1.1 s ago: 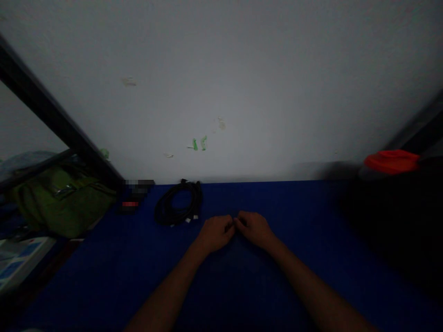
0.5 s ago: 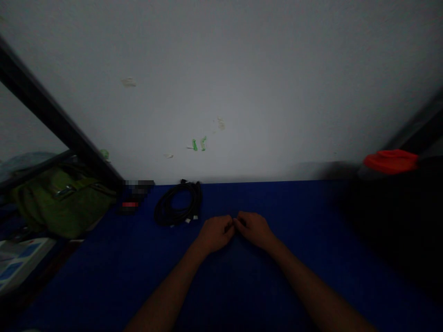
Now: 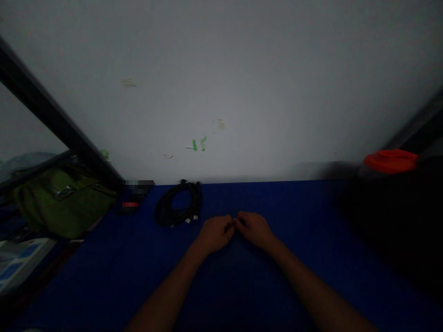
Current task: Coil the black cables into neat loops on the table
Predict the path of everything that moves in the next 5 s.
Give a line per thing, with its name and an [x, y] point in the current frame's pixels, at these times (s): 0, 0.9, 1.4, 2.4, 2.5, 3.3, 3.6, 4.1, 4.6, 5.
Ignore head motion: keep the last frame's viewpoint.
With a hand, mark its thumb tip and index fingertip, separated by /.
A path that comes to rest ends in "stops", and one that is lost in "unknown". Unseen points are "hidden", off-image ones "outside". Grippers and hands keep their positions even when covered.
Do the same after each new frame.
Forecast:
coiled black cable: [179, 203] [179, 200] [171, 188] [216, 212] [215, 212] [212, 213] [212, 212] [213, 212] [206, 203] [212, 196]
left hand: [233, 226]/[231, 230] [198, 201]/[192, 203] [190, 194]/[184, 193] [235, 217]/[236, 215] [233, 214]/[235, 217] [233, 212]/[231, 223] [233, 213]/[229, 223] [242, 229]/[237, 226] [227, 211]/[224, 217] [219, 206]/[211, 222]
right hand: [236, 219]/[239, 225] [234, 220]/[238, 225] [235, 217]/[238, 222] [237, 210]/[239, 216] [237, 212]/[238, 216] [234, 216]/[236, 219] [234, 217]/[234, 218] [239, 210]/[242, 215] [244, 250]/[242, 250] [233, 238]/[231, 229]

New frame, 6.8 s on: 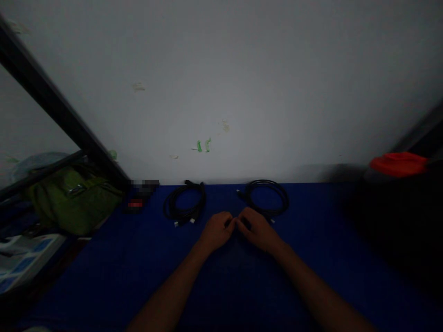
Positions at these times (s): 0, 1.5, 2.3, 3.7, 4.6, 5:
coiled black cable: [186, 203] [186, 198] [213, 194] [222, 206] stops
left hand: [236, 219]/[231, 227] [198, 201]/[195, 201] [226, 210]/[224, 205] [232, 214]/[230, 219] stops
right hand: [237, 221]/[240, 225] [235, 225]/[235, 228] [235, 217]/[229, 208] [239, 222]/[239, 226] [238, 219]/[239, 220] [237, 216]/[240, 221]

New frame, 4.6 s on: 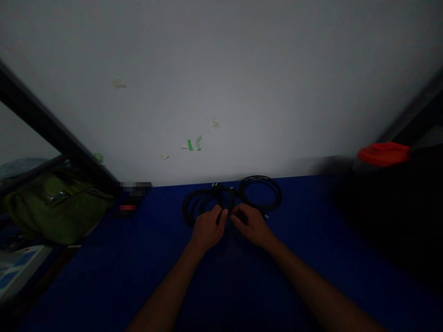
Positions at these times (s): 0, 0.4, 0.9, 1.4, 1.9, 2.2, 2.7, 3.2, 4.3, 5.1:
coiled black cable: [214, 206] [215, 206] [208, 201] [221, 210] [222, 212] [221, 213] [217, 208] [216, 207] [211, 208] [211, 208]
left hand: [226, 211]/[221, 218] [228, 212]/[224, 219] [222, 209]/[218, 215] [232, 223]/[228, 228] [159, 194]/[141, 187] [165, 194]/[150, 187] [231, 204]/[228, 220] [233, 213]/[235, 209] [230, 210]/[227, 222] [229, 209]/[226, 220]
right hand: [233, 216]/[233, 217] [231, 213]/[234, 218] [238, 248]/[239, 247] [242, 197]/[235, 207] [237, 206]/[236, 209] [238, 204]/[236, 209] [232, 213]/[230, 218] [232, 226]/[230, 229] [235, 218]/[236, 222] [232, 214]/[233, 219]

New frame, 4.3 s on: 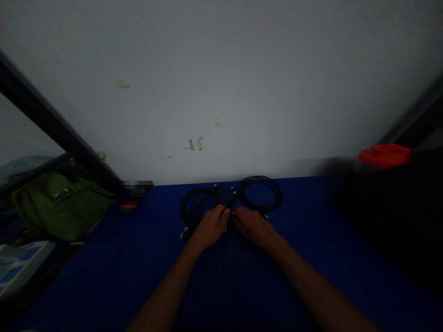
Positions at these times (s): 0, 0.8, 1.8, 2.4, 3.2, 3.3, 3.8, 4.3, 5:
coiled black cable: [211, 207] [211, 208] [211, 208] [213, 209] [199, 191] [188, 189] [227, 200] [266, 198] [265, 197]
left hand: [231, 210]/[227, 221] [229, 209]/[226, 219] [230, 210]/[226, 221] [233, 219]/[229, 215] [203, 196]/[198, 208] [194, 195]/[191, 209] [213, 197]/[208, 215] [219, 205]/[214, 199] [222, 215]/[220, 212]
right hand: [235, 218]/[236, 222] [232, 214]/[233, 219] [231, 216]/[234, 217] [239, 207]/[240, 210] [237, 258]/[233, 247] [230, 241]/[229, 232] [217, 236]/[222, 232] [250, 203]/[254, 202] [245, 203]/[246, 197]

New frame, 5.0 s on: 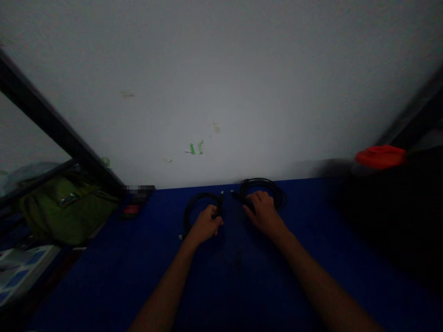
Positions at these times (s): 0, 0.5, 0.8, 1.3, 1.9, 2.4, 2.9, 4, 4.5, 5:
coiled black cable: [203, 210] [212, 207] [214, 208] [215, 208] [214, 209] [210, 207] [209, 211] [211, 199] [223, 205] [223, 211]
left hand: [223, 217]/[220, 215] [230, 211]/[227, 219] [232, 214]/[229, 221] [229, 212]/[226, 223] [232, 213]/[228, 223] [227, 207]/[227, 220] [232, 223]/[229, 220] [202, 202]/[195, 218] [201, 197]/[192, 194] [240, 227]/[241, 232]
right hand: [245, 205]/[246, 199] [232, 213]/[233, 221] [233, 219]/[235, 226] [234, 226]/[234, 226] [230, 218]/[234, 222] [236, 217]/[237, 218] [243, 220]/[244, 221] [231, 210]/[234, 219] [234, 210]/[240, 216] [236, 209]/[242, 215]

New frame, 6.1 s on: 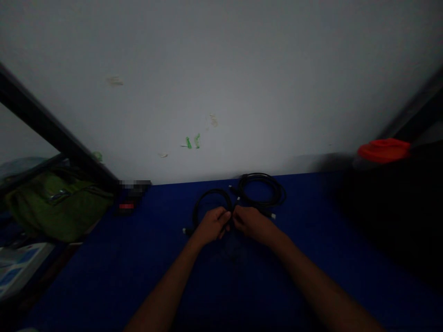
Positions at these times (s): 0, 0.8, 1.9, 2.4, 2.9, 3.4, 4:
coiled black cable: [212, 208] [212, 209] [206, 206] [198, 191] [223, 197] [261, 193] [261, 194]
left hand: [232, 212]/[229, 223] [233, 215]/[229, 220] [227, 215]/[224, 217] [204, 194]/[196, 210] [209, 195]/[205, 212] [218, 199]/[221, 202] [228, 212]/[227, 218]
right hand: [235, 218]/[235, 222] [232, 223]/[235, 224] [231, 226]/[233, 228] [222, 235]/[222, 226] [219, 230]/[224, 226] [247, 199]/[251, 201] [232, 215]/[232, 216]

